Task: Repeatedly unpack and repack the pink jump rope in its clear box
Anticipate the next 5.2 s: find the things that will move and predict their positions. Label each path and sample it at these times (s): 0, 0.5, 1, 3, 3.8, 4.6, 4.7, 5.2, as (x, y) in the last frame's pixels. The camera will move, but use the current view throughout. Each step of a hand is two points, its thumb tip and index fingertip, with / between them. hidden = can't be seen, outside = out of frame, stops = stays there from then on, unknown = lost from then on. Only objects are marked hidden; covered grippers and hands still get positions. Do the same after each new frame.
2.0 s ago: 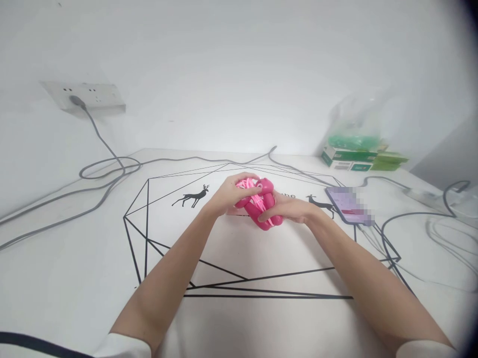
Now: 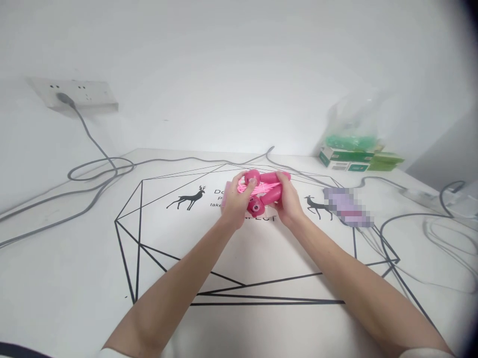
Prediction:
pink jump rope: (262, 191) (268, 194) (280, 190) (297, 193) (283, 196) (277, 197) (276, 198) (273, 197)
right hand: (277, 172)/(271, 178) (283, 174)/(284, 177) (297, 171)/(298, 176) (320, 183)/(318, 187) (303, 184)/(302, 188) (298, 183)/(296, 188) (296, 183)/(294, 187) (284, 184)/(285, 186)

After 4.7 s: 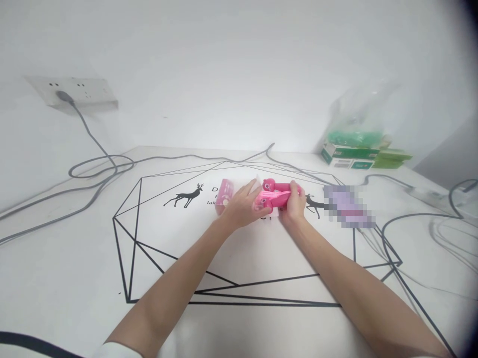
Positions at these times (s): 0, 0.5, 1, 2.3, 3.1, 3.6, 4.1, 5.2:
pink jump rope: (273, 196) (270, 196) (267, 197) (256, 198) (247, 197) stops
left hand: (268, 207)/(265, 190) (267, 207)/(266, 191) (268, 208)/(264, 189) (267, 210)/(262, 182) (246, 209)/(244, 190) stops
right hand: (294, 181)/(293, 185) (281, 182)/(283, 184) (279, 183)/(277, 184) (271, 177)/(258, 180) (269, 177)/(255, 184) (266, 180)/(254, 182) (270, 179)/(251, 184) (275, 180)/(254, 179)

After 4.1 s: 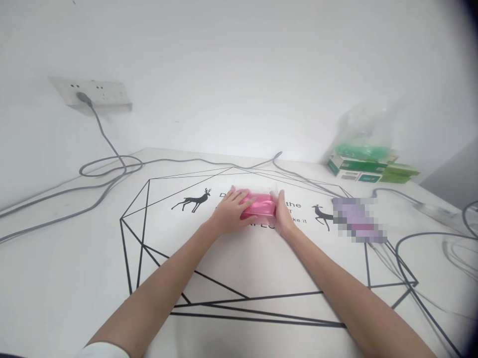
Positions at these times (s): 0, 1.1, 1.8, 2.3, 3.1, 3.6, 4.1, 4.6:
left hand: (256, 217)/(255, 200) (256, 218)/(256, 200) (256, 217)/(256, 201) (259, 219)/(259, 203) (275, 217)/(274, 201) (276, 214)/(275, 201) (276, 211)/(275, 201) (274, 208)/(282, 199)
right hand: (282, 188)/(261, 191) (288, 189)/(265, 186) (282, 188)/(267, 187) (274, 189)/(277, 182) (278, 199)/(278, 186) (279, 200)/(278, 186) (283, 192)/(283, 180) (289, 189)/(284, 181)

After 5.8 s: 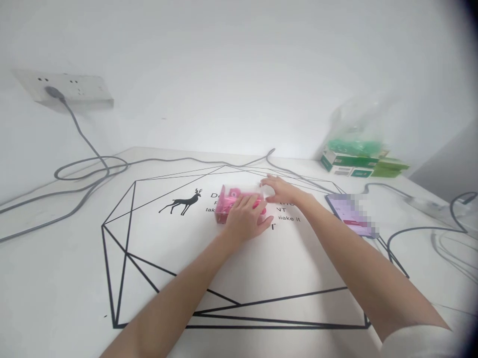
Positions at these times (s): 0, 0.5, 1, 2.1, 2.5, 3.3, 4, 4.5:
left hand: (270, 216)/(266, 207) (266, 213)/(266, 205) (266, 213)/(269, 193) (269, 215)/(269, 215) (268, 213)/(269, 208) (247, 216)/(251, 204) (232, 197)/(235, 191) (230, 206)/(233, 197)
right hand: (269, 199)/(259, 188) (268, 205)/(261, 193) (270, 212)/(259, 199) (269, 208)/(261, 205) (269, 205)/(260, 197) (249, 203)/(254, 187) (247, 215)/(246, 199) (260, 215)/(252, 203)

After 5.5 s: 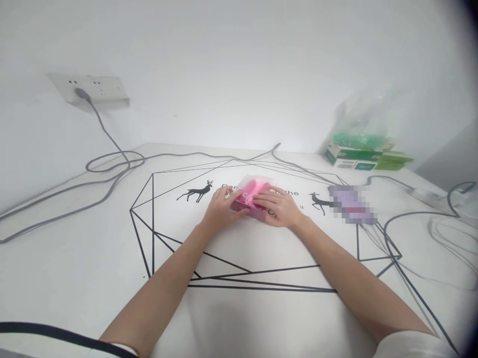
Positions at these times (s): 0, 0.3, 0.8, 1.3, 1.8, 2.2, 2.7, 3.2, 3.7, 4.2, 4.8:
left hand: (248, 209)/(244, 194) (247, 208)/(245, 194) (246, 208)/(246, 193) (247, 207)/(245, 193) (243, 205)/(242, 192) (228, 200)/(231, 194) (228, 203)/(231, 199) (229, 204)/(231, 199) (228, 204)/(231, 199) (238, 203)/(242, 196) (237, 202)/(243, 197)
right hand: (263, 211)/(252, 204) (266, 207)/(259, 198) (264, 205)/(260, 196) (266, 204)/(262, 194) (270, 203)/(265, 192) (280, 201)/(277, 196) (279, 204)/(276, 200) (279, 204)/(277, 200) (279, 204)/(277, 199) (274, 197)/(269, 191) (264, 206)/(259, 200)

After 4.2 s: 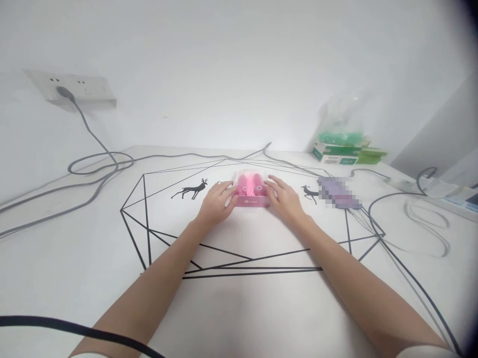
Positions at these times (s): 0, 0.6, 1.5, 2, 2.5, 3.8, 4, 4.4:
left hand: (235, 195)/(238, 190) (234, 195)/(240, 190) (261, 197)/(253, 190) (255, 197)/(251, 197) (238, 197)/(246, 192) (241, 194)/(245, 185) (242, 194)/(245, 185) (252, 193)/(252, 174)
right hand: (270, 188)/(264, 183) (260, 198)/(255, 192) (263, 180)/(257, 177) (264, 179)/(260, 180) (260, 182)/(254, 179) (264, 177)/(258, 174) (265, 172)/(258, 167) (261, 174)/(256, 160)

